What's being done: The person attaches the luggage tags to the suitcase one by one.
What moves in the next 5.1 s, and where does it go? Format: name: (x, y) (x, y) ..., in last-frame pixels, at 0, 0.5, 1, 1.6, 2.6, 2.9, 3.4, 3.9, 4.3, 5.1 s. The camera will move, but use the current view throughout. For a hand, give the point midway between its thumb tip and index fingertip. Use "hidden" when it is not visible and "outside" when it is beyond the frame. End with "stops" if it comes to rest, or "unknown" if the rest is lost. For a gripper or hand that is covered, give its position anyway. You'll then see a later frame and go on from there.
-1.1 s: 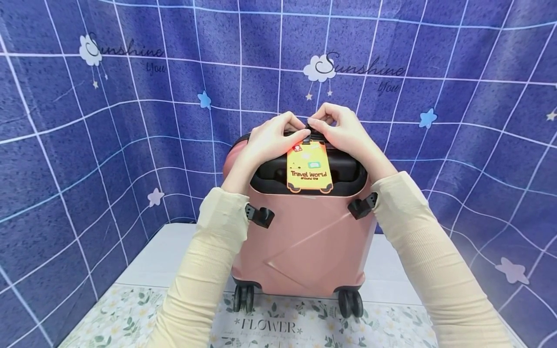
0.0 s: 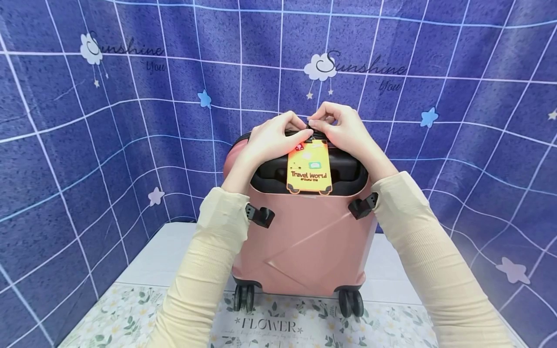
right hand: (305, 123) (310, 112) (309, 116) (306, 121) (306, 123) (306, 122) (304, 122) (303, 121) (304, 125) (299, 123)

